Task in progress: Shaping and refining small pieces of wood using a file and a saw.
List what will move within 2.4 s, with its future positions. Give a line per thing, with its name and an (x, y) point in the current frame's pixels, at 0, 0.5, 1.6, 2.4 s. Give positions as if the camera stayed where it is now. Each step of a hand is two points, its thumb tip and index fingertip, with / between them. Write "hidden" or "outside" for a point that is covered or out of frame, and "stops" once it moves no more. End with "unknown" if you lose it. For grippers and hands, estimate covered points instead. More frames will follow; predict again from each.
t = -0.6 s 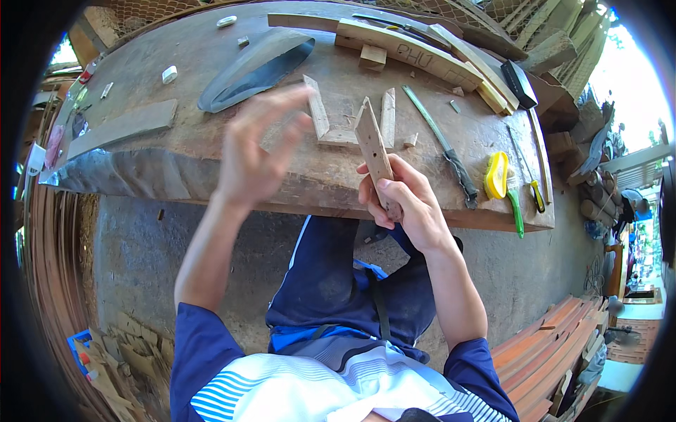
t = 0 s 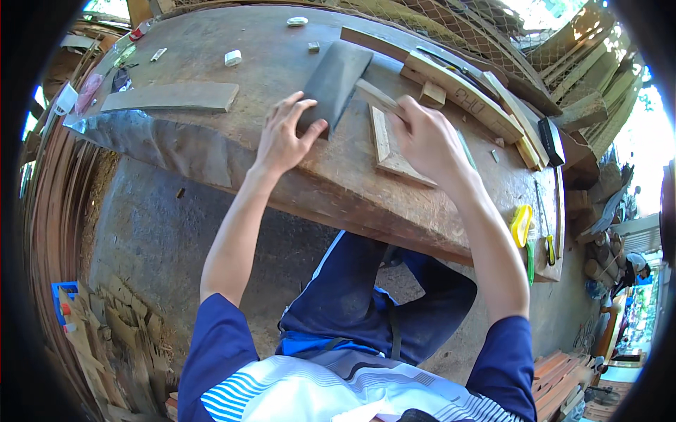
small mitered wood strip: (382, 100) (338, 99) (352, 82) (349, 82)
left hand: (324, 127)/(310, 98) (332, 132)/(305, 95) (329, 133)/(300, 89) (329, 132)/(302, 89)
right hand: (395, 117)/(401, 117) (359, 108)/(363, 104) (359, 92)/(366, 86) (360, 99)/(361, 92)

